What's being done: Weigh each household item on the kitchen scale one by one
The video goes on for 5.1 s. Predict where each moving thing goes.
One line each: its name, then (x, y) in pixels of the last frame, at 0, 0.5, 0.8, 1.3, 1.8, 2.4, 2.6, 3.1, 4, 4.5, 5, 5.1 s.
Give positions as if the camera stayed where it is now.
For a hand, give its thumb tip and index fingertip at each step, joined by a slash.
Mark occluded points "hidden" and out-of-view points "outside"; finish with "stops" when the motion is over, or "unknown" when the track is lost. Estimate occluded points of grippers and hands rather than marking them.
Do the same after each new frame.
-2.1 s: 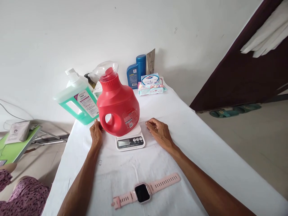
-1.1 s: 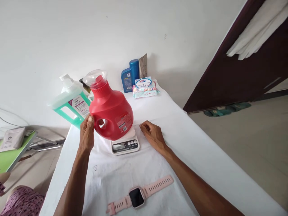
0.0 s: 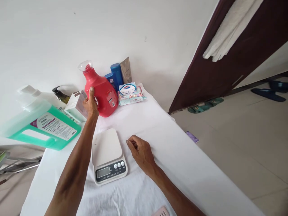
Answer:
red detergent bottle: (100, 92) (106, 91) stops
white cardboard box: (76, 106) (76, 106) (76, 106) (82, 109) (86, 135) (96, 144) (96, 143) (96, 143) (96, 143) (95, 145) (87, 147) (84, 145)
left hand: (89, 87)/(93, 100) (102, 89)/(104, 101) (84, 103)/(72, 99) (81, 108)/(72, 101) (74, 144)/(61, 128) (83, 163)/(77, 137) (48, 151)/(67, 138) (85, 149)/(86, 147) (87, 149)/(88, 147) (60, 157)/(72, 136) (80, 152)/(65, 141) (78, 148)/(61, 139)
right hand: (128, 141)/(130, 148) (125, 141)/(129, 149) (125, 142)/(129, 149) (126, 142)/(129, 149) (126, 145)/(129, 150) stops

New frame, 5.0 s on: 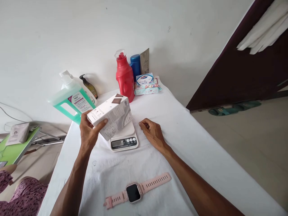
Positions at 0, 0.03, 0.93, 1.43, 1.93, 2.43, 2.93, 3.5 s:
white cardboard box: (111, 116) (109, 114) (111, 86) (113, 89) stops
jug of green liquid: (72, 102) (72, 102) (72, 102) (72, 102) (72, 102) (75, 105) (69, 113) (91, 101)
left hand: (105, 119)/(93, 111) (104, 116)/(91, 109) (112, 84)/(102, 84) (115, 87)/(104, 85) (107, 95)/(94, 88) (66, 104)/(67, 112) (64, 111)/(59, 121) (76, 102)/(75, 118)

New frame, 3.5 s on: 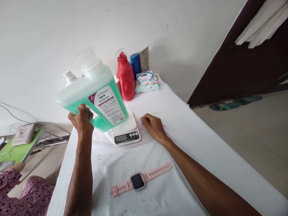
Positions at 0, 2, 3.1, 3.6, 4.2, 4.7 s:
jug of green liquid: (97, 98) (114, 101) (109, 100) (117, 92) (148, 79) (145, 77)
left hand: (84, 98)/(82, 114) (101, 114)/(104, 122) (77, 99)/(93, 105) (102, 78)/(97, 90) (138, 60)/(134, 74) (131, 63)/(133, 76)

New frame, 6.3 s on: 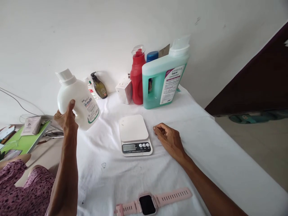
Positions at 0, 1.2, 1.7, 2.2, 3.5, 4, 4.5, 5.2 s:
white detergent bottle: (78, 101) (122, 104) (120, 103) (120, 103) (120, 103) (120, 103) (120, 103) (121, 107)
left hand: (74, 100)/(70, 108) (110, 109)/(102, 120) (97, 111)/(102, 118) (109, 119)/(107, 125) (112, 122)/(111, 125) (113, 121)/(109, 125) (112, 120)/(109, 124) (101, 103)/(103, 117)
right hand: (154, 127)/(156, 133) (156, 127)/(156, 133) (155, 128)/(156, 134) (154, 128)/(156, 134) (154, 128)/(156, 134) (154, 137)/(158, 142) (148, 170)/(152, 175) (165, 184)/(162, 185)

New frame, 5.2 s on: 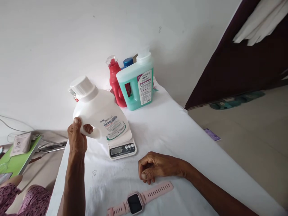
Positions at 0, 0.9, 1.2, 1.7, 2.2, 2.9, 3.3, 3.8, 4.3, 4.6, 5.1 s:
white detergent bottle: (100, 116) (147, 91) (146, 90) (143, 89) stops
dark olive pump bottle: (82, 95) (82, 95) (82, 95) (82, 95) (88, 97) (86, 102) (96, 114) (107, 124) (108, 121) stops
left hand: (76, 117)/(84, 128) (124, 84)/(128, 97) (125, 84)/(127, 99) (90, 101)/(87, 104) (84, 89)/(76, 86) (83, 92)/(80, 93) (91, 101)/(89, 101) (107, 114)/(105, 112) (82, 122)/(95, 119) (92, 129)/(101, 129) (94, 129)/(103, 130)
right hand: (141, 180)/(143, 182) (141, 178)/(143, 179) (141, 178)/(143, 178) (139, 169)/(141, 171) (143, 166)/(142, 171) (137, 166)/(140, 168) (137, 168)/(138, 169) (137, 170)/(137, 170) (139, 168)/(136, 167) (138, 166)/(136, 166) (138, 166)/(136, 165)

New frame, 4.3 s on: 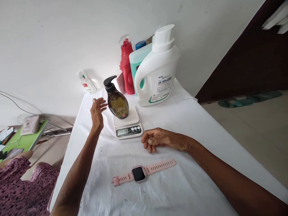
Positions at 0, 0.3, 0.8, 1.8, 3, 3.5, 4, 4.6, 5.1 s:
dark olive pump bottle: (117, 102) (117, 102) (117, 102) (116, 102) (159, 98) stops
small clear bottle with white cap: (87, 83) (87, 83) (87, 83) (87, 83) (87, 83) (87, 83) (88, 85) (110, 96) (116, 101)
left hand: (94, 99)/(105, 100) (101, 109)/(108, 112) (103, 109)/(110, 113) (126, 108)/(116, 103) (140, 98)/(130, 90) (93, 82)/(80, 81) (93, 87)/(86, 87) (119, 103)/(111, 98) (124, 106)/(115, 100)

